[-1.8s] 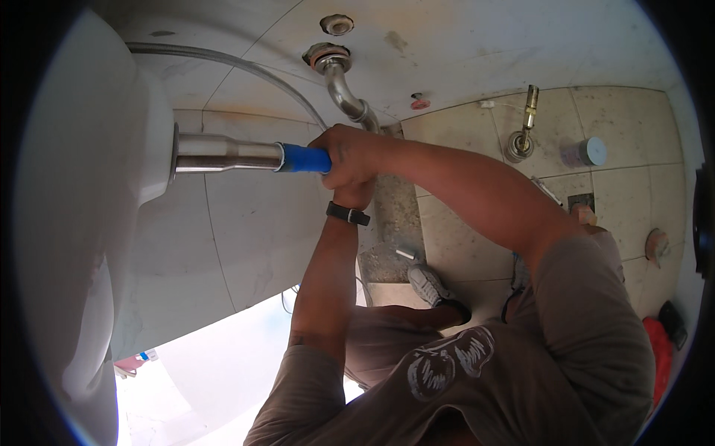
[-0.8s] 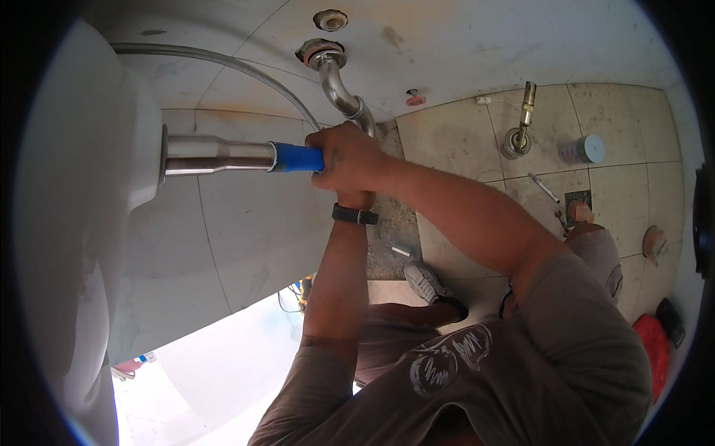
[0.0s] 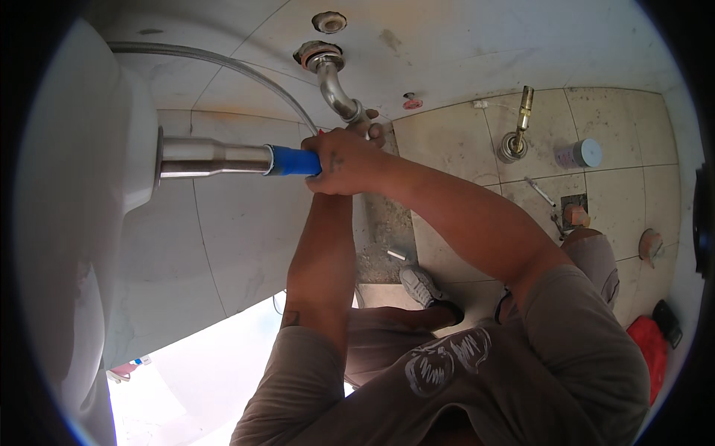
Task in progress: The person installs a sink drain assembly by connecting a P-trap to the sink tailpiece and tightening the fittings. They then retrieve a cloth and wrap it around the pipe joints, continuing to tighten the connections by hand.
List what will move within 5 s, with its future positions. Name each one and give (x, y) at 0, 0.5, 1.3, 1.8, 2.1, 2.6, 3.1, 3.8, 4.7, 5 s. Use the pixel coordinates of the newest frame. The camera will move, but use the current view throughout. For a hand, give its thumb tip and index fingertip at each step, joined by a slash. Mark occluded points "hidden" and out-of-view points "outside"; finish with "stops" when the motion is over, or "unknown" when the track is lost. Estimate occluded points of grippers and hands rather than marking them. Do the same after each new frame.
chrome P-trap pipe: (357, 118) (355, 117) (356, 121) (358, 122) (357, 121) (358, 122) (359, 123) (358, 145) stops
left hand: (341, 121)/(369, 112) (338, 122)/(364, 111) (325, 122)/(362, 106) (329, 121)/(364, 107) (329, 122)/(363, 108) (331, 124)/(351, 105) (330, 127)/(357, 106) (331, 110)/(358, 107) (327, 111)/(354, 104) (345, 159)/(370, 157)
right hand: (316, 182)/(313, 164) (320, 184)/(316, 164) (319, 181)/(312, 171) (310, 172)/(313, 161) (307, 170)/(312, 159) (319, 184)/(311, 170) (311, 177)/(311, 156) (324, 101)/(332, 96) (320, 90)/(327, 88) (323, 79)/(321, 83)

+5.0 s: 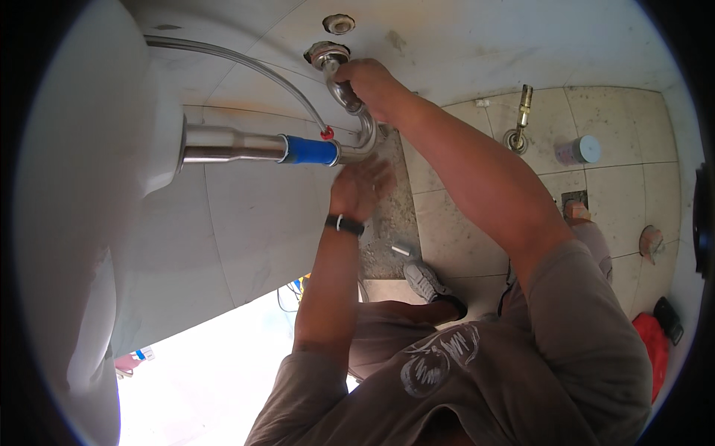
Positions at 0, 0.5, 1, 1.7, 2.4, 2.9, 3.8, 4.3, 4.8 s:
chrome P-trap pipe: (368, 137) (367, 123) (365, 134) (365, 135) (364, 114) (364, 114) (364, 114) (364, 114) hidden
left hand: (351, 155)/(375, 153) (338, 288)/(342, 269) (350, 212)/(330, 195) (342, 149)/(330, 151) (380, 251)/(353, 214) (474, 318)/(410, 274) (356, 395)/(402, 375) (308, 374)/(311, 348) (392, 286)/(381, 242)
right hand: (330, 77)/(329, 81) (333, 68)/(333, 75) (325, 79)/(325, 87) (323, 83)/(324, 88) (414, 120)/(416, 120) (422, 246)/(405, 225) (481, 216)/(488, 174) (477, 254)/(480, 216) (455, 247)/(456, 216)

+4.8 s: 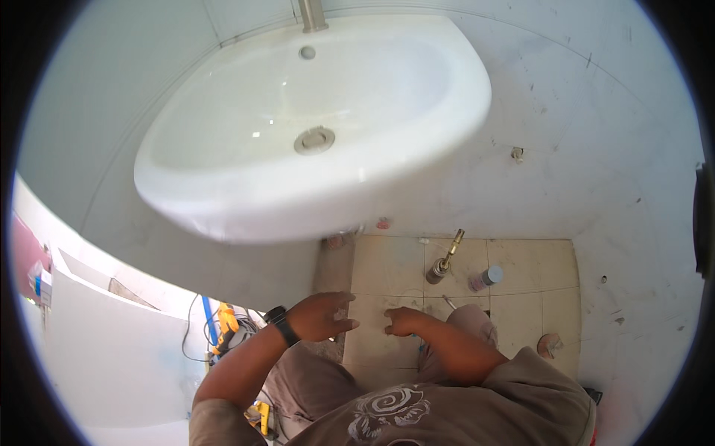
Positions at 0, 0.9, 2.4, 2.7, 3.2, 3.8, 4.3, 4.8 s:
left hand: (355, 325)/(350, 297) (200, 440)/outside unknown
right hand: (383, 331)/(386, 313) (194, 428)/(183, 373) (213, 220)/(221, 217) (121, 243)/(130, 240) (89, 209)/(94, 210) (155, 144)/(161, 146) (133, 148)/(139, 150) (122, 157)/(128, 158)

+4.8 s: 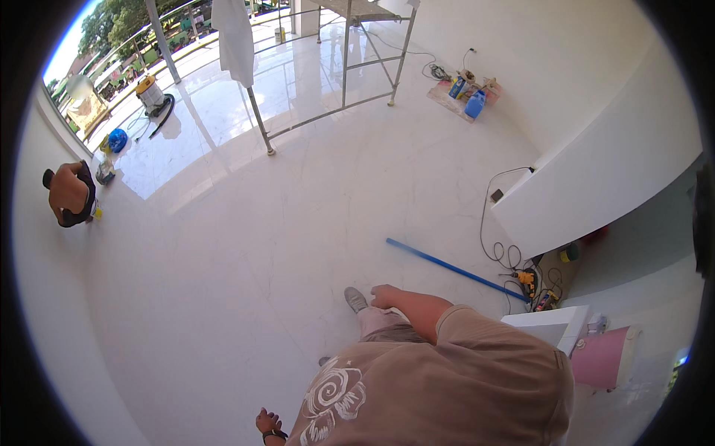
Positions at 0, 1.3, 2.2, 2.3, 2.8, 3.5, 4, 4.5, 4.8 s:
left hand: (259, 405)/(263, 408) (366, 127)/(359, 133) (414, 73)/(408, 77) (422, 65)/(417, 68) (443, 51)/(438, 53) (456, 63)/(457, 66) (455, 68)/(455, 70) (458, 78)/(457, 80) (451, 77)/(449, 77)
right hand: (375, 304)/(376, 297) (455, 209)/(456, 217) (471, 116)/(473, 122) (470, 119)/(471, 124) (469, 96)/(471, 102) (448, 74)/(445, 76) (452, 62)/(451, 66) (467, 74)/(467, 77) (462, 80)/(463, 80)

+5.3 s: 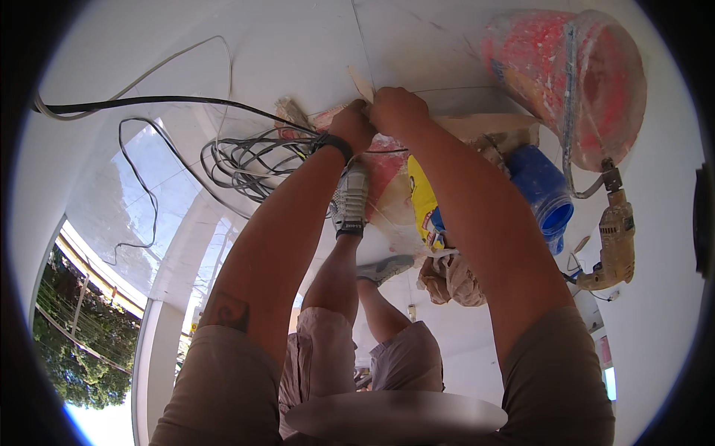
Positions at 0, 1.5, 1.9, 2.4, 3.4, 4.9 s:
torn piece of brown paper sack: (366, 98) (516, 436) outside (502, 415) (552, 391) (599, 348)
left hand: (376, 125)/(369, 109) outside/(486, 390) outside/(483, 437) (496, 420)/(515, 407) (553, 392)/(558, 388) (600, 353)/(597, 349)
right hand: (371, 113)/(382, 109) (582, 443)/(626, 381) (470, 437)/(492, 438) (498, 415)/(511, 407) (549, 394)/(552, 387) (596, 349)/(601, 344)

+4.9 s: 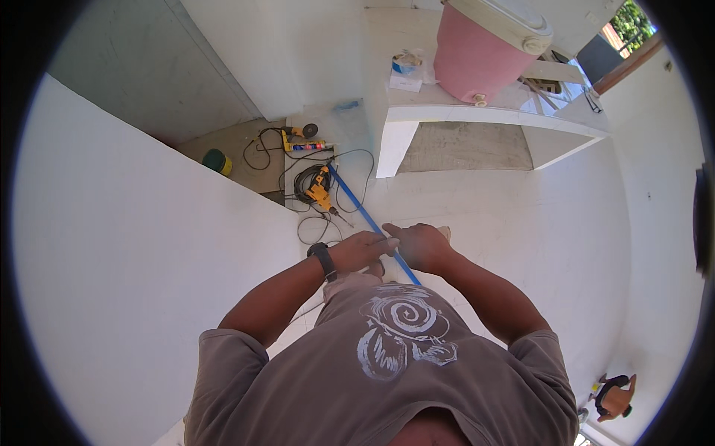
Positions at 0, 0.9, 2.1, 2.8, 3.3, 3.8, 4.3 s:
torn piece of brown paper sack: (391, 239) (271, 104) (186, 104) (140, 145) (167, 175) (171, 199) (180, 215)
left hand: (394, 242)/(388, 257) (275, 101)/(272, 109) (184, 107)/(185, 111) (144, 146)/(145, 150) (164, 172)/(170, 174) (169, 203)/(168, 192) (177, 217)/(182, 219)
right hand: (399, 252)/(387, 229) (281, 105)/(275, 103) (190, 104)/(189, 109) (140, 141)/(142, 148) (164, 171)/(167, 177) (170, 196)/(174, 202) (178, 210)/(186, 209)

